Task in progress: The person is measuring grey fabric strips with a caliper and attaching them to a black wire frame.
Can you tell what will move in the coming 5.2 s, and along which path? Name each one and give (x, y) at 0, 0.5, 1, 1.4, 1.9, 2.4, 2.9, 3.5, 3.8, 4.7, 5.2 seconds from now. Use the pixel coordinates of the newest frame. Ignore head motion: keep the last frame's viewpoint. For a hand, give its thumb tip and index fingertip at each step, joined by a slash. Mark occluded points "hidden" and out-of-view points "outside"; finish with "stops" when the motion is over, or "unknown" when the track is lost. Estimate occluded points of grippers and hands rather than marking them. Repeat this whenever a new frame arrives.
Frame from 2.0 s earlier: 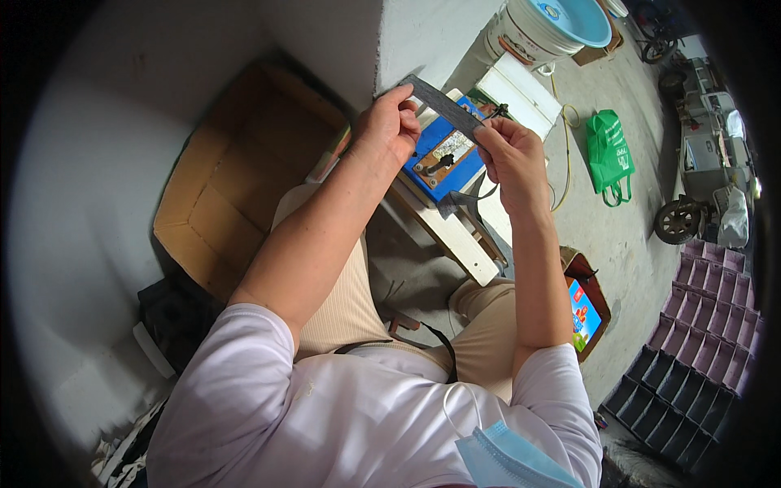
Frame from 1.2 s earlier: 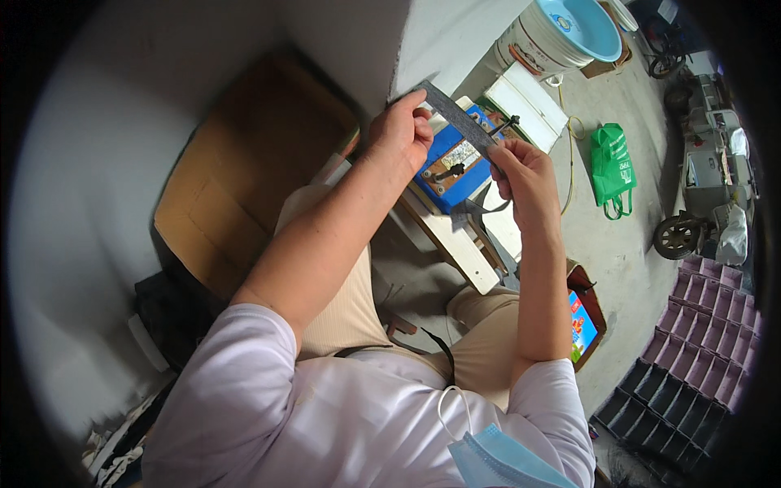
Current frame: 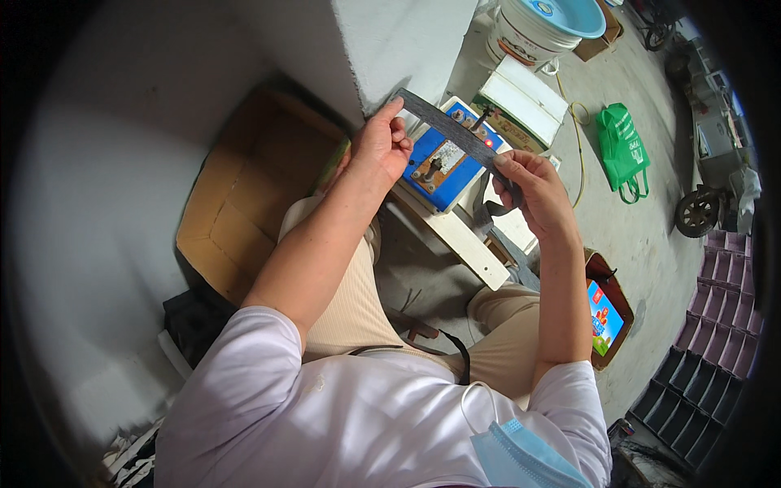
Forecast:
grey fabric strip: (466, 140) (463, 143) (464, 145) (464, 146) (467, 142) (481, 139) (513, 198) (495, 185) (496, 184) (494, 184) (532, 162)
left hand: (401, 100)/(392, 112) (396, 102)/(389, 115) (393, 101)/(388, 111) (393, 101)/(388, 111) (393, 99)/(389, 110) (400, 102)/(396, 110) (387, 151)/(397, 159) (393, 150)/(410, 168) (392, 151)/(414, 169) (392, 153)/(414, 173) (376, 112)/(395, 125)

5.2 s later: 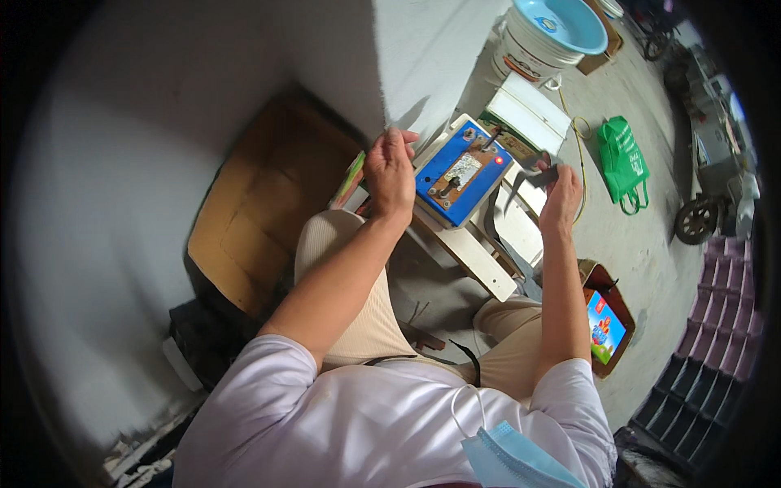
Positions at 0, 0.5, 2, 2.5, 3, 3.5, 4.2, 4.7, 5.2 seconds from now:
grey fabric strip: (537, 178) (490, 196) (477, 166) (476, 166) (476, 170) (488, 197) (513, 217) stops
short grey fabric pieces: hidden hidden hidden hidden hidden (435, 142) (446, 159) (524, 383) (522, 476)
left hand: (394, 130)/(412, 143) (441, 139)/(466, 151) (408, 123)/(405, 131) (406, 123)/(403, 132) (405, 122)/(402, 131) (404, 122)/(402, 129) (440, 157)/(439, 150) (523, 364)/(520, 362) (517, 416)/(520, 412)
right hand: (557, 165)/(548, 165) (516, 213)/(502, 220) (513, 182)/(512, 196) (513, 183)/(511, 197) (511, 186)/(510, 200) (498, 196)/(499, 208) (554, 215)/(552, 206) (519, 402)/(510, 395) (511, 482)/(521, 477)

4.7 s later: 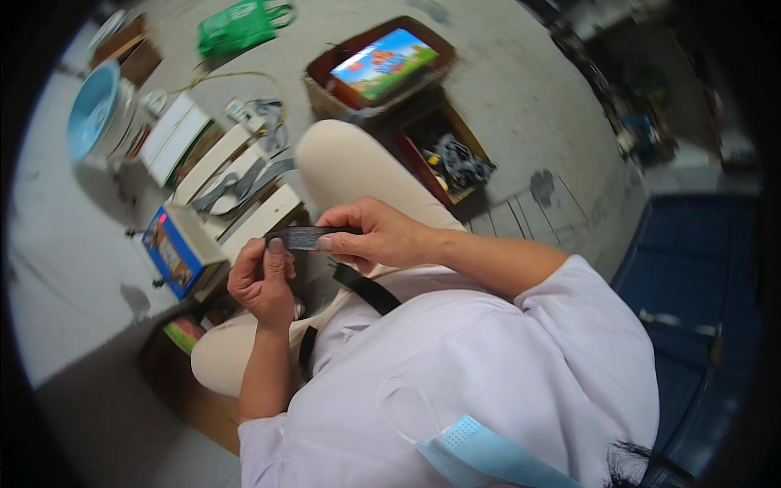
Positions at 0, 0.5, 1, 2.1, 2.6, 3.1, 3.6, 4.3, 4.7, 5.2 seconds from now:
short grey fabric pieces: (305, 238) (552, 172) (562, 235) (593, 12) outside (409, 187) (415, 90) (407, 79) (415, 73) (419, 76)
black wire frame: (525, 222) (525, 222) (525, 222) (459, 138) (456, 158) (452, 168) (443, 138) (444, 137) (443, 132) (443, 142)
left hand: (276, 244)/(277, 246) (396, 216)/(398, 208) (391, 213)/(394, 207) (418, 219)/(425, 147) (380, 304)/(380, 268) (364, 256)/(358, 146) (344, 167)/(353, 161) (286, 56)/(344, 109) (306, 62)/(328, 114) (322, 65)/(338, 119)
right hand: (324, 247)/(320, 256) (557, 187)/(555, 173) (566, 233)/(557, 232) (624, 78)/(555, 68) outside/(508, 17) (518, 140)/(474, 171) (521, 38)/(492, 52) outside/(492, 24) outside outside

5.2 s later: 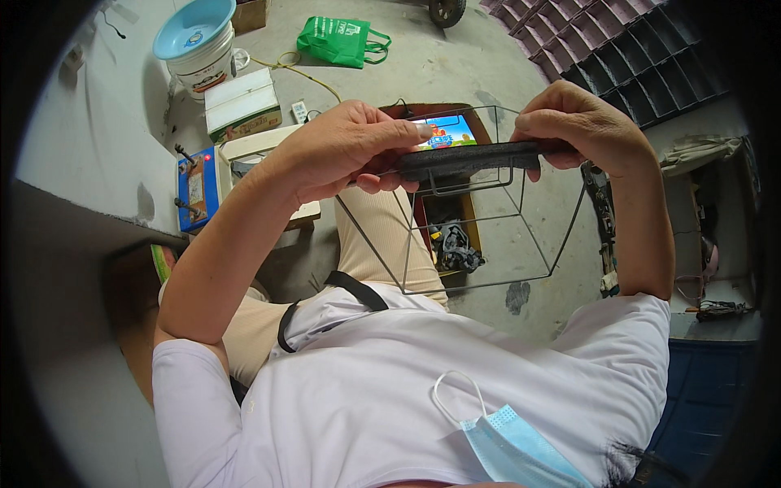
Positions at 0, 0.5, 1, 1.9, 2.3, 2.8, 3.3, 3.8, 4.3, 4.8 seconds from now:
grey fabric strip: (248, 163) (248, 163) (248, 163) (248, 163) (248, 163) (248, 163) (239, 139) (170, 173) (152, 174) (158, 180)
short grey fabric pieces: (470, 160) (474, 161) (486, 126) (290, 272) (273, 200) (278, 187) (259, 184) (176, 201) (139, 209) (151, 211)
black wire frame: (464, 205) (473, 202) (499, 211) (503, 288) (503, 288) hidden hidden hidden hidden hidden
left hand: (428, 128)/(417, 161) (432, 134)/(422, 164) (446, 126)/(439, 140) (305, 222)/(302, 228) (284, 202)/(290, 215) (285, 185)/(293, 203) (268, 176)/(279, 184) (192, 173)/(200, 176) (148, 188)/(151, 193) (156, 195)/(163, 205)
right hand: (526, 116)/(530, 122) (523, 126)/(526, 136) (550, 162)/(539, 163) (541, 296)/(539, 299) (519, 308)/(517, 315) (321, 142)/(325, 136) (273, 144)/(271, 150) (233, 175)/(229, 188) (219, 150)/(212, 162) (206, 155)/(212, 163)

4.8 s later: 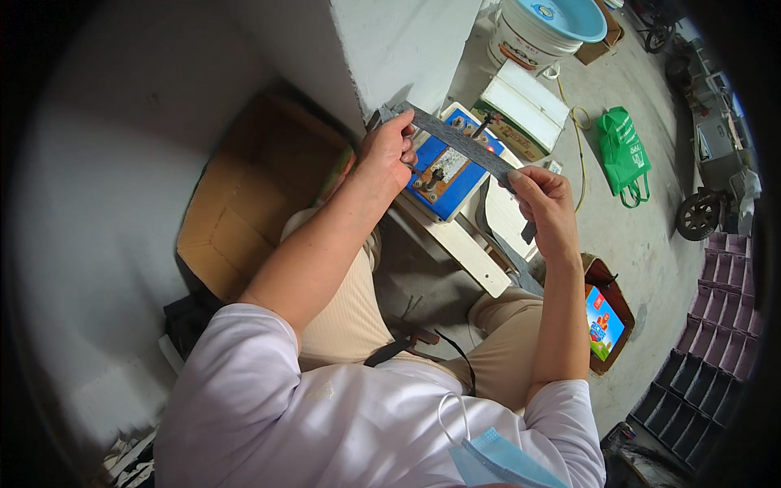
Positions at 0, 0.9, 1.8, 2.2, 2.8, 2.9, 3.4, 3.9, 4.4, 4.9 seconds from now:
grey fabric strip: (470, 149) (469, 149) (516, 173) (498, 169) (461, 145) (460, 143) (455, 136) (454, 139) (488, 181) (515, 189)
short grey fabric pieces: (386, 115) (377, 115) (395, 132) (428, 204) (402, 147) (406, 142) (401, 131) (400, 132) (412, 127) (307, 132)
left hand: (409, 108)/(404, 127) (398, 105)/(394, 124) (377, 103)/(400, 133) (472, 172)/(453, 178) (414, 121)/(404, 127) (412, 118)/(402, 126) (406, 108)/(392, 119) (401, 107)/(390, 118) (397, 107)/(388, 118) (288, 92)/(295, 114)
right hand: (514, 173)/(507, 185) (509, 172)/(502, 182) (530, 180)/(518, 190) (518, 179)/(501, 195) (507, 181)/(501, 167) (511, 180)/(501, 167) (509, 176)/(495, 162) (506, 179)/(493, 166) (505, 187)/(498, 175) (521, 200)/(519, 190)

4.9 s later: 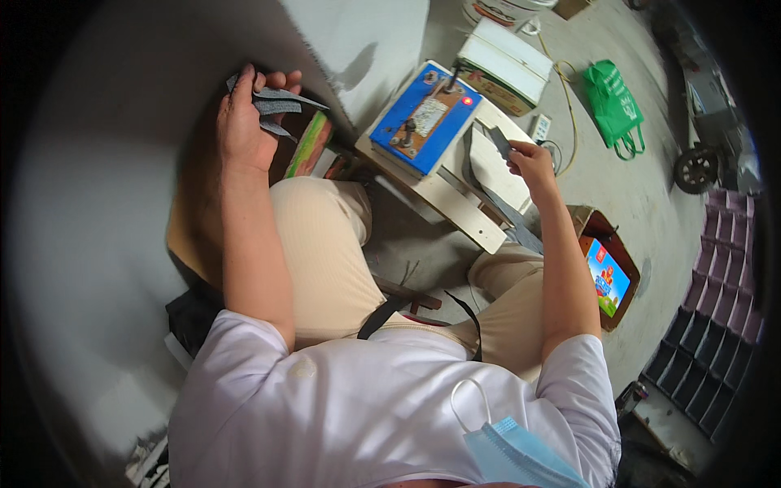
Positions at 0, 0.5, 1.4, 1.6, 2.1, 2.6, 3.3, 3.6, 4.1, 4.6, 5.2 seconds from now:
grey fabric strip: (500, 142) (478, 144) hidden hidden hidden hidden (493, 157) stops
short grey fabric pieces: (273, 104) (257, 157) hidden hidden hidden hidden hidden hidden hidden hidden hidden
long grey fabric strip: (512, 220) (465, 214) (519, 193) (582, 241) (619, 272) (594, 239) (479, 137) (439, 106) (154, 175) (208, 145) (479, 243)
left hand: (250, 69)/(259, 88) (254, 125)/(256, 133) (362, 166)/(380, 167) (482, 186)/(488, 189) (506, 159)/(498, 176) (465, 122)/(465, 133) (374, 63)/(365, 70) (369, 68)/(363, 76) (375, 63)/(368, 70) (359, 57)/(356, 63) (428, 225)/(412, 217)
right hand: (508, 153)/(505, 143) (465, 164)/(479, 157) (490, 148)/(483, 145) (505, 164)/(495, 157) (509, 179)/(499, 167) (503, 191)/(493, 184) (505, 140)/(500, 145) (493, 130)/(490, 143) (499, 132)/(500, 150) (500, 146)/(504, 163) (529, 282)/(531, 261)

